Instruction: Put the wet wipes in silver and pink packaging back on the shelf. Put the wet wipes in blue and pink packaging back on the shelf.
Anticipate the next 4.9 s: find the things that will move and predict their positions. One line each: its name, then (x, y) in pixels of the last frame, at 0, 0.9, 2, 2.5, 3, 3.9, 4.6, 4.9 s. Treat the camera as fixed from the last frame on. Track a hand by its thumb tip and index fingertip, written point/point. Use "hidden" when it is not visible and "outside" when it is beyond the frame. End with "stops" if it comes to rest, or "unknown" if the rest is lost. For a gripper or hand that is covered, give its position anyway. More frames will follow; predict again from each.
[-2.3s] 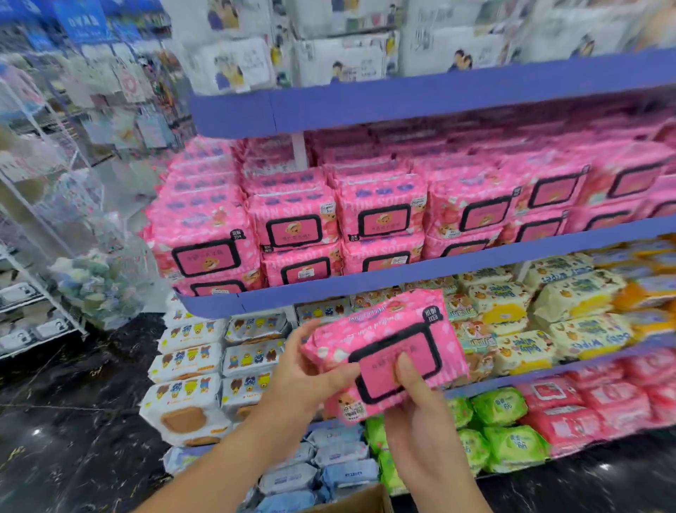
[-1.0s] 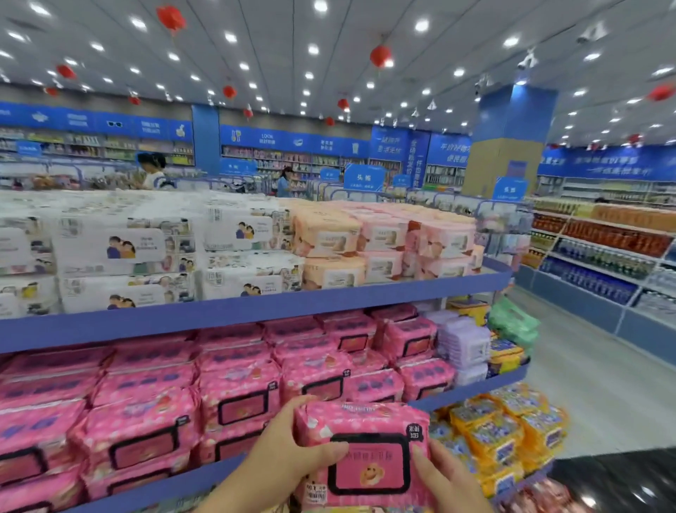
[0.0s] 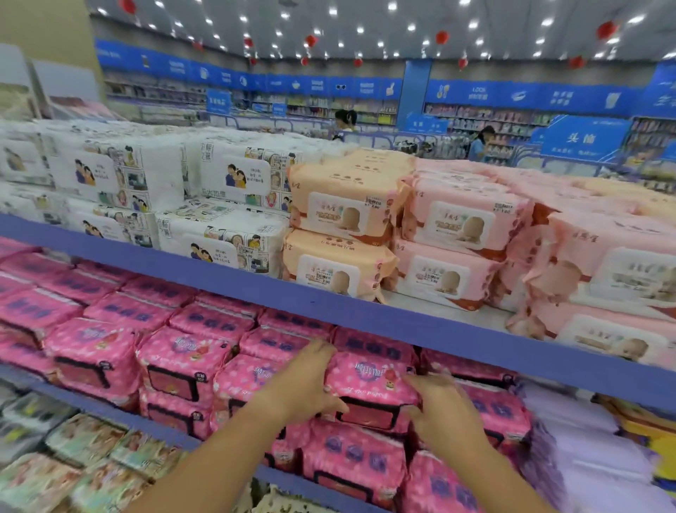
left hand: (354, 408)/(338, 354) (343, 395)/(342, 355) outside outside outside outside outside outside
right hand: (407, 405)/(401, 376) (384, 407)/(398, 371) outside outside outside outside outside outside

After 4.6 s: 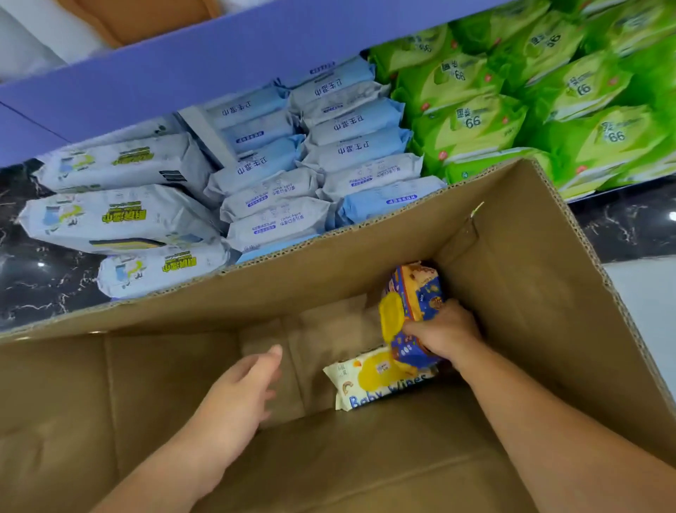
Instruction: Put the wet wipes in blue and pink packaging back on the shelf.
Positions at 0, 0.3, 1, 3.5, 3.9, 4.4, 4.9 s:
blue wet wipes pack with yellow lid: (412, 315) (317, 388) (249, 387) hidden hidden hidden hidden
pink wet wipes pack with black-rimmed lid: hidden (432, 317) (412, 310) hidden hidden hidden hidden
left hand: (280, 347)/(286, 358) (305, 343)/(311, 348) (252, 371)/(249, 331) unknown
right hand: (397, 329)/(419, 319) (343, 403)/(331, 380) (393, 333)/(431, 313) unknown

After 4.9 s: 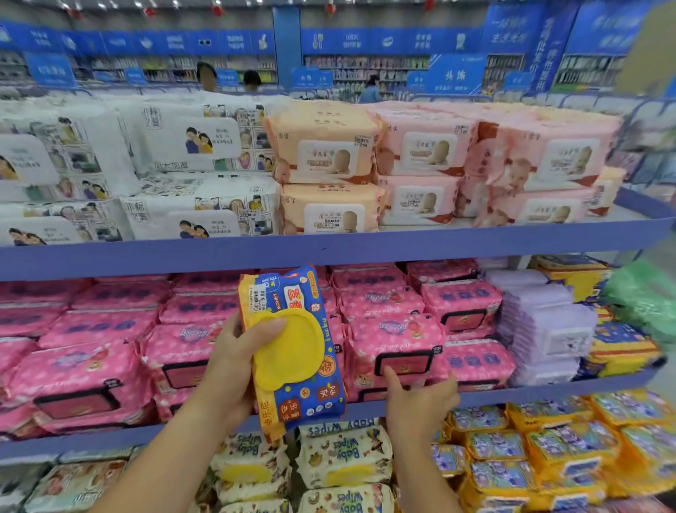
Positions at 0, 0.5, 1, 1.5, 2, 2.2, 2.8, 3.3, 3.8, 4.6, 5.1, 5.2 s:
blue wet wipes pack with yellow lid: (292, 349) (294, 356) (263, 331) (178, 400) outside hidden outside hidden outside outside (631, 301) (631, 300)
left hand: (285, 331)/(282, 308) (285, 333)/(286, 312) (253, 312)/(261, 302) (62, 394)/(129, 374) unknown
right hand: (379, 364)/(435, 370) (385, 368)/(408, 322) (307, 339)/(307, 339) (222, 414)/(249, 373) outside outside outside unknown

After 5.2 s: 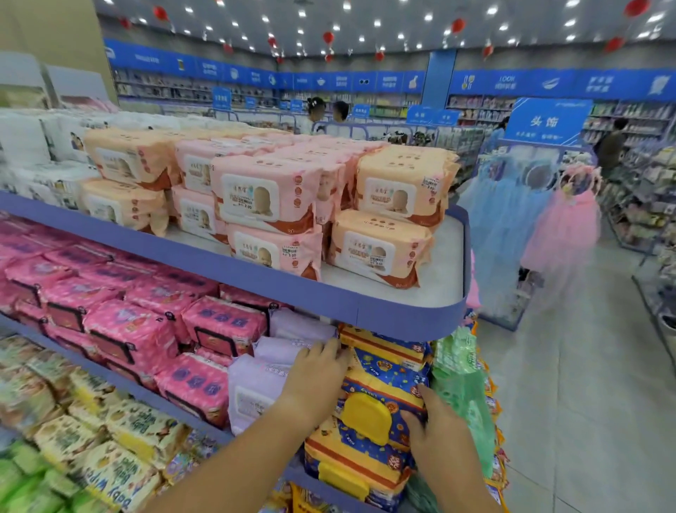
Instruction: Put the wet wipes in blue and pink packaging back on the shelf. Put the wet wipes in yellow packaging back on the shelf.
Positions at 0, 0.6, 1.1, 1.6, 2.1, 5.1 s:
left hand: (342, 387)/(348, 343) (287, 373)/(285, 346) outside outside outside unknown
right hand: (403, 406)/(417, 379) (346, 384)/(358, 361) outside/(15, 380) outside outside unknown

